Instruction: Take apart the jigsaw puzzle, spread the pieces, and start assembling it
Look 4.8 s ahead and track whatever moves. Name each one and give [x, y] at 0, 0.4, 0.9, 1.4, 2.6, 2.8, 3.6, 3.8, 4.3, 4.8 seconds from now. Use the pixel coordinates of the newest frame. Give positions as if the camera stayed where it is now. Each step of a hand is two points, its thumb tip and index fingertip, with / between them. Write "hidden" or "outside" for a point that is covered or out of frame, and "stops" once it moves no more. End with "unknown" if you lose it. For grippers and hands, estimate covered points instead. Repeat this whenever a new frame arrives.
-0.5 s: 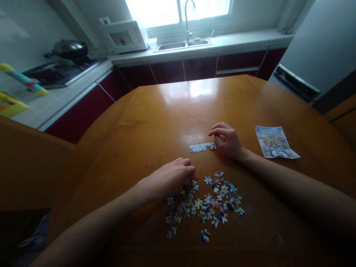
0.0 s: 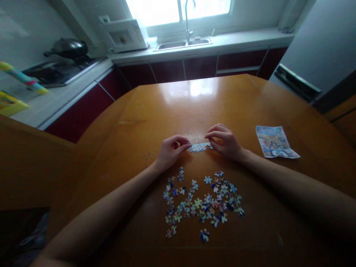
small jigsaw puzzle piece: [190, 145] [194, 152] [196, 154] [196, 154] [210, 147] [210, 148] [209, 148] [212, 147] stops
left hand: [191, 146]/[189, 145] [195, 153]/[190, 152] [196, 157]/[194, 155] [195, 155]/[194, 154] [180, 144]/[187, 145] stops
right hand: [210, 140]/[205, 141] [200, 156]/[196, 156] [201, 157]/[198, 160] [201, 157]/[195, 158] [213, 149]/[213, 152] [212, 149]/[211, 152] [212, 148]/[207, 150] [212, 148]/[207, 151] [213, 146]/[208, 150] [214, 144]/[209, 151]

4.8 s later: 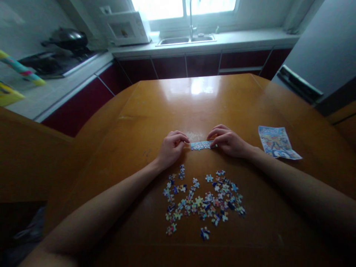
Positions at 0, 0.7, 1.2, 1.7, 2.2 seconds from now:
left hand: [183, 142]/[188, 144] [183, 142]/[188, 144] [188, 144]/[194, 144] [197, 153]/[204, 147] [200, 157]/[208, 148]

